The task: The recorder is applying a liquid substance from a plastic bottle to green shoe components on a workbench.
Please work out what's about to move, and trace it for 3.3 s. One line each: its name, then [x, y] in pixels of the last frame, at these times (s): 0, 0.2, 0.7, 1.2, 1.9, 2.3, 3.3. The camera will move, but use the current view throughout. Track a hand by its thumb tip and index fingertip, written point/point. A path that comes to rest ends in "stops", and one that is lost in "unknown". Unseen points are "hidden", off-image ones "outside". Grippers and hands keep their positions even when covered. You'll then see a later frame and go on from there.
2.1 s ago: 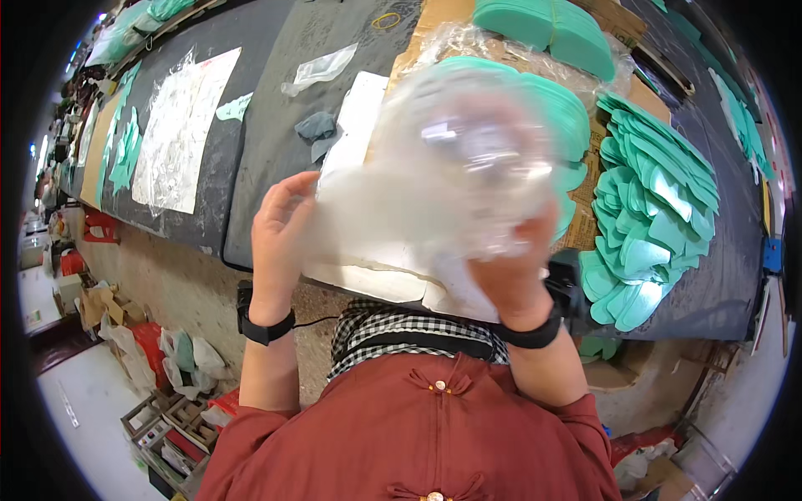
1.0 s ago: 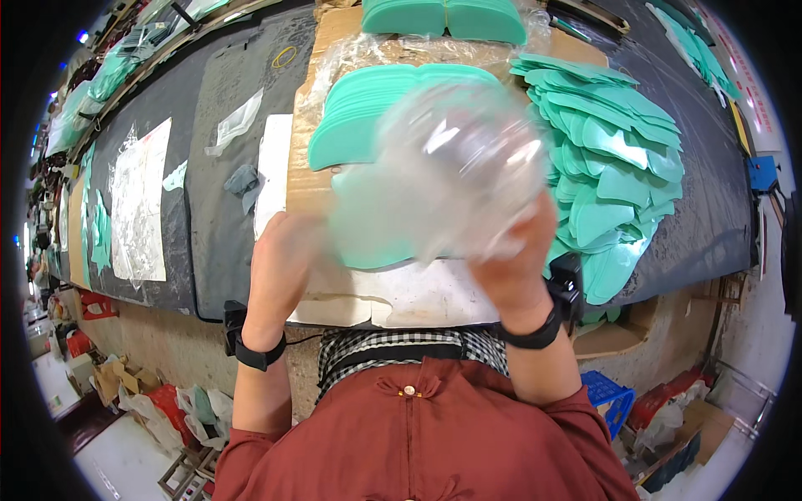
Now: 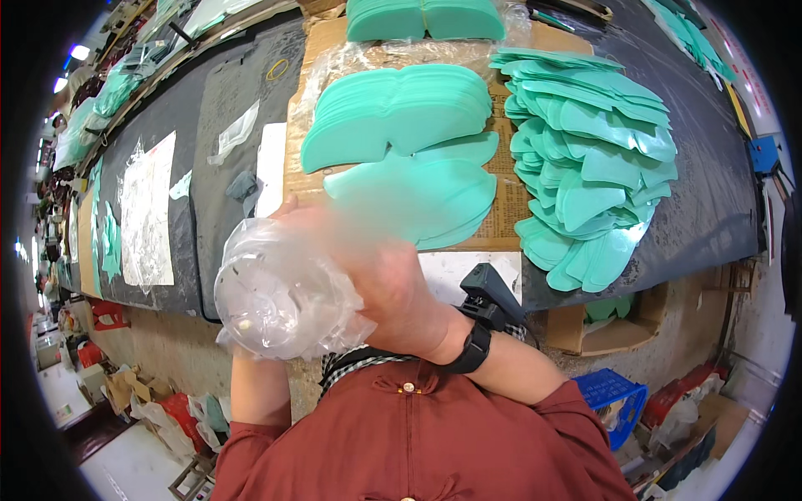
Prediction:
plastic bottle wrapped in clear film: [294, 286] [479, 194] [578, 173] [557, 163] [267, 295] [486, 186] [566, 187]
green wing-shaped shoe piece: [416, 203] [362, 229] [388, 215] [352, 227] [346, 237] stops
left hand: [260, 243]/[292, 217] [320, 232]/[331, 216] [323, 265]/[342, 248] [316, 271]/[329, 251] [255, 287]/[258, 276] [280, 271]/[283, 262] [316, 278]/[314, 276]
right hand: [302, 306]/[298, 226] [475, 247]/[474, 228] [553, 194]/[606, 147] [512, 204]/[568, 164] [296, 299]/[289, 226] [472, 221]/[495, 183] [551, 221]/[596, 180]

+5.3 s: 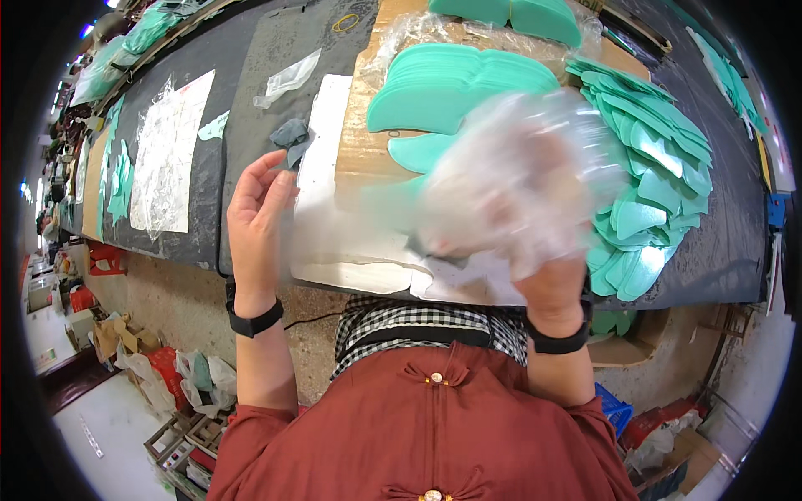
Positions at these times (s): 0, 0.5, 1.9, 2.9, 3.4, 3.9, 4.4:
plastic bottle wrapped in clear film: [516, 182] [553, 215] [646, 205] [402, 170] [490, 168] [554, 104] [610, 164]
green wing-shaped shoe piece: [395, 207] [395, 207] [455, 174] [452, 192] [450, 199] stops
left hand: [289, 176]/[287, 157] [357, 138]/[344, 116] [356, 172]/[353, 168] [331, 233]/[337, 214] [329, 224]/[338, 211] [329, 217]/[331, 202] [248, 217]/[247, 203]
right hand: [471, 222]/[499, 171] [513, 248]/[552, 179] [613, 221]/[646, 195] [378, 201]/[402, 106] [468, 201]/[505, 136] [534, 128]/[571, 86] [578, 186]/[617, 163]

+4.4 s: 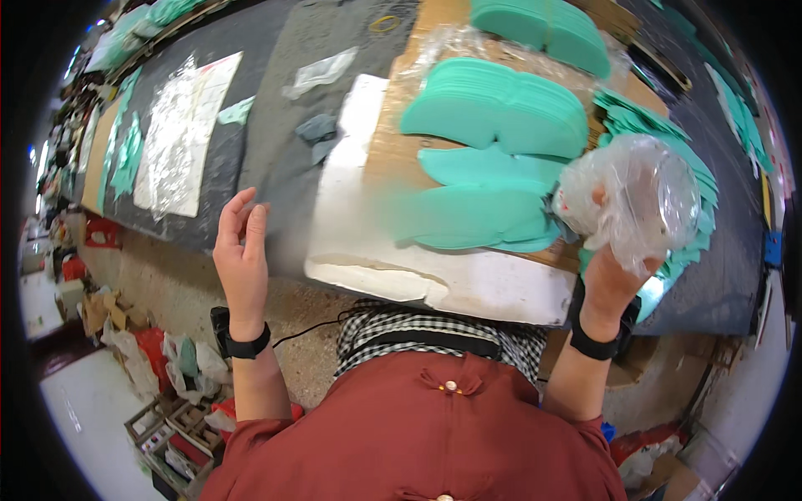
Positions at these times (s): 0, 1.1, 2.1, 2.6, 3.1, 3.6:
plastic bottle wrapped in clear film: [627, 198] [616, 193] [621, 197] [614, 189] [407, 249] [606, 208]
left hand: [264, 212]/[263, 197] [365, 198]/[344, 171] [296, 247]/[295, 207] [303, 255]/[300, 223] [319, 252]/[318, 226] [340, 233]/[339, 218]
right hand: [595, 215]/[633, 198] [586, 211]/[628, 195] [606, 208]/[647, 186] [576, 214]/[623, 196] [420, 264]/[432, 197] [578, 243]/[609, 222]

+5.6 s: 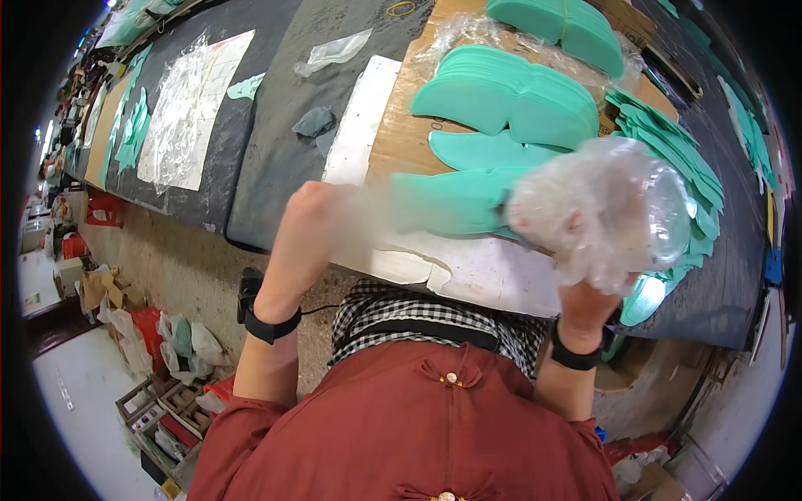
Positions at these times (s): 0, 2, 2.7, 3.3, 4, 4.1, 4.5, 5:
plastic bottle wrapped in clear film: [598, 210] [650, 215] [652, 221] [555, 197] [580, 149] [481, 163] [628, 206] [652, 181]
green wing-shaped shoe piece: [461, 203] [486, 206] [502, 207] [448, 205] [474, 199] stops
left hand: [345, 207]/[352, 194] [398, 209]/[424, 196] [468, 237]/[476, 181] [422, 225]/[425, 185] [318, 212]/[311, 189] [333, 213]/[333, 182] [329, 213]/[322, 192] [336, 201]/[335, 183]
right hand: [559, 236]/[598, 216] [621, 223]/[655, 206] [625, 235]/[674, 228] [510, 237]/[576, 190] [557, 188]/[586, 147] [473, 199]/[506, 139] [597, 227]/[632, 195] [630, 197]/[672, 168]

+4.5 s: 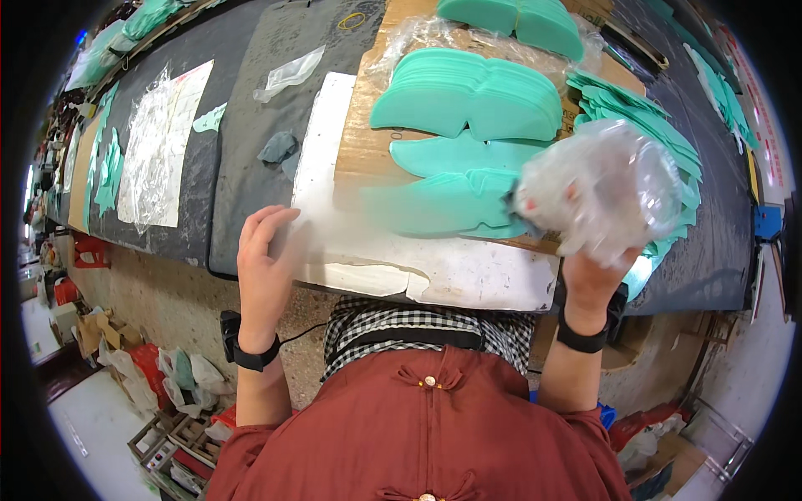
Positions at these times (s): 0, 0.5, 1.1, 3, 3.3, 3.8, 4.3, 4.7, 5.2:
plastic bottle wrapped in clear film: [598, 190] [619, 163] [496, 217] [571, 154] [534, 163] [600, 139] [452, 185] [472, 123] [565, 149]
green wing-shaped shoe piece: [451, 204] [451, 204] [451, 204] [447, 130] [430, 135] [456, 132] [408, 121] [387, 128] [442, 136]
left hand: [303, 236]/[294, 216] [307, 223]/[305, 205] [290, 198]/[290, 180] [383, 145]/[372, 129] [376, 150]/[369, 138] [374, 145]/[369, 136] [375, 125]/[377, 127] [338, 96]/[367, 123] [357, 108]/[378, 130]
right hand: [568, 216]/[602, 179] [597, 182]/[639, 146] [440, 242]/[501, 174] [525, 170]/[571, 150] [498, 183]/[524, 135] [553, 163]/[576, 139] [423, 175]/[448, 119] [445, 144]/[496, 85] [523, 161]/[570, 134]

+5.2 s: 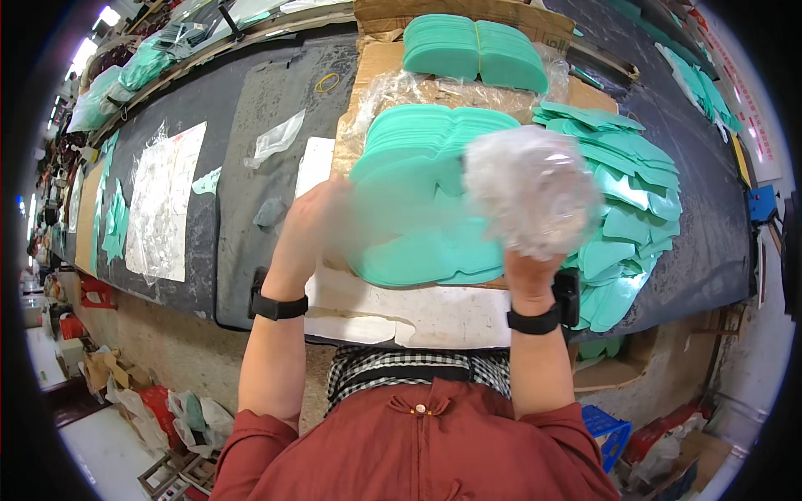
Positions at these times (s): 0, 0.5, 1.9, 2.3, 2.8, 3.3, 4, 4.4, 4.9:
plastic bottle wrapped in clear film: [531, 190] [528, 226] [546, 211] [590, 190] [455, 174] [356, 307] [582, 205] [618, 241] [555, 207]
green wing-shaped shoe piece: [420, 188] [421, 186] [422, 252] [430, 249] [401, 259] [451, 237] [431, 252] [439, 248] [421, 257]
left hand: [335, 175]/[358, 191] [337, 176]/[363, 196] [342, 266]/[344, 269] [339, 271]/[341, 270] [337, 272]/[342, 260] [293, 248]/[327, 241] [340, 277]/[343, 254] [353, 282]/[363, 277] [363, 300]/[374, 280]
right hand: [493, 208]/[535, 175] [495, 240]/[528, 203] [507, 246]/[537, 219] [567, 196]/[601, 167] [426, 216]/[467, 156] [335, 316]/[346, 248] [554, 228]/[601, 202] [637, 272]/[646, 226] [535, 255]/[561, 213]

